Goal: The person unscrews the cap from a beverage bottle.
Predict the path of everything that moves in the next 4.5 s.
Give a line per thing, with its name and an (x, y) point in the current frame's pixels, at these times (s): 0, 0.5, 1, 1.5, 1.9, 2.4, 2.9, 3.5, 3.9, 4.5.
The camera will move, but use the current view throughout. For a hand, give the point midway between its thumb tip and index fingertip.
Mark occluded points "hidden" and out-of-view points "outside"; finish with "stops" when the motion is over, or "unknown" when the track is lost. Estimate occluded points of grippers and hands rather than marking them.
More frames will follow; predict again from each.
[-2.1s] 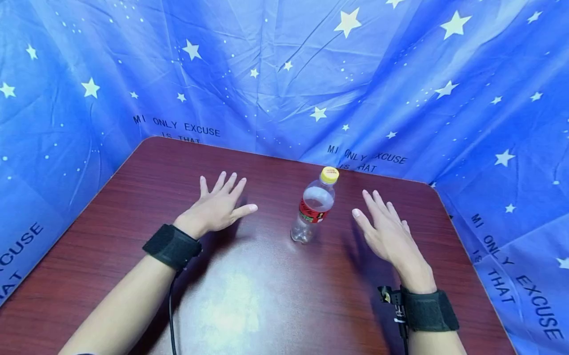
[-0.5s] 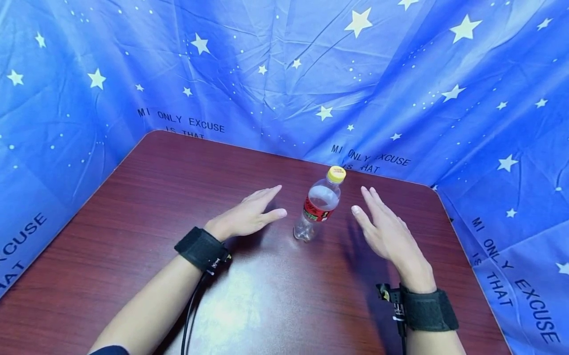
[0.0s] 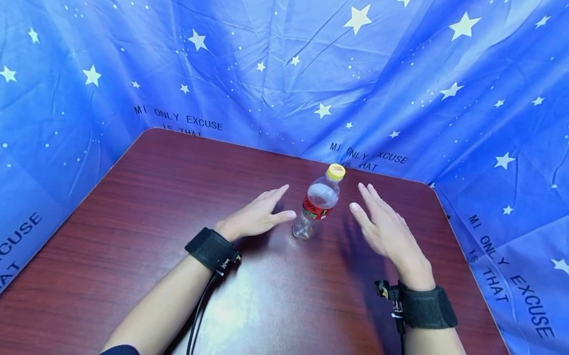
clear plastic bottle with red label: (317, 205) (317, 205) (317, 205) (317, 205) (319, 206) (321, 206) (313, 203) (303, 199) (299, 197) (298, 198)
left hand: (298, 199) (306, 200) (318, 205) (323, 204) (328, 206) (332, 207) (323, 209) (311, 206) (305, 204) (302, 206)

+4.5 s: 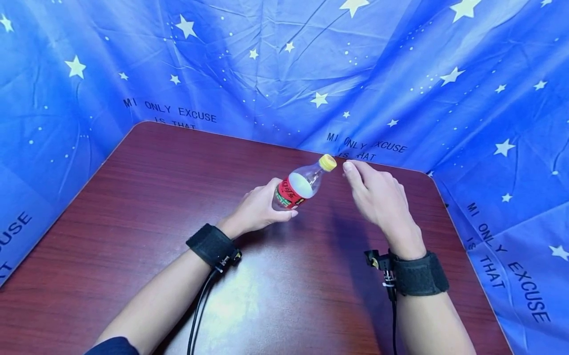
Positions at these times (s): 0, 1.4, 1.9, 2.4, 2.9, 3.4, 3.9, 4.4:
yellow bottle cap: (328, 162) (337, 175) (339, 176) (336, 174) (336, 171) (339, 178) stops
right hand: (356, 166) (346, 176) (345, 174) (342, 175) (343, 166) (348, 174) (343, 171) (344, 163)

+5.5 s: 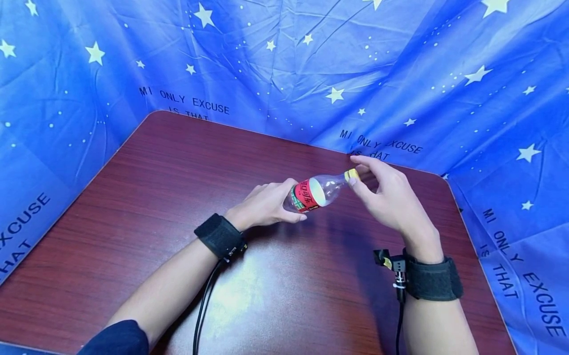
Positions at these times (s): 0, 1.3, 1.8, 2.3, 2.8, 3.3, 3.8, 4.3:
yellow bottle cap: (352, 176) (353, 182) (353, 184) (358, 179) (363, 178) (366, 182) (364, 189) (363, 194)
right hand: (359, 167) (363, 168) (360, 182) (363, 174) (365, 177) (367, 181) (365, 189) (364, 195)

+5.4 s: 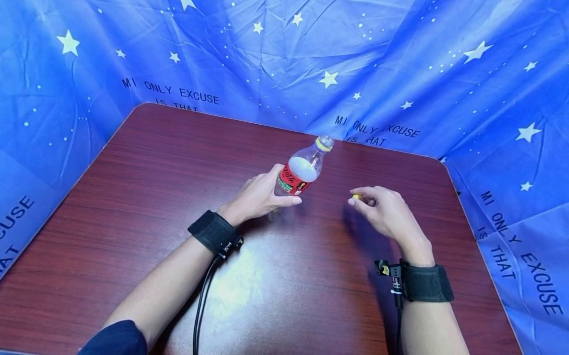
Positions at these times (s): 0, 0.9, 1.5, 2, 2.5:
yellow bottle cap: (357, 197) (354, 206) (351, 210) (348, 214) (348, 215)
right hand: (357, 197) (358, 209) (355, 213) stops

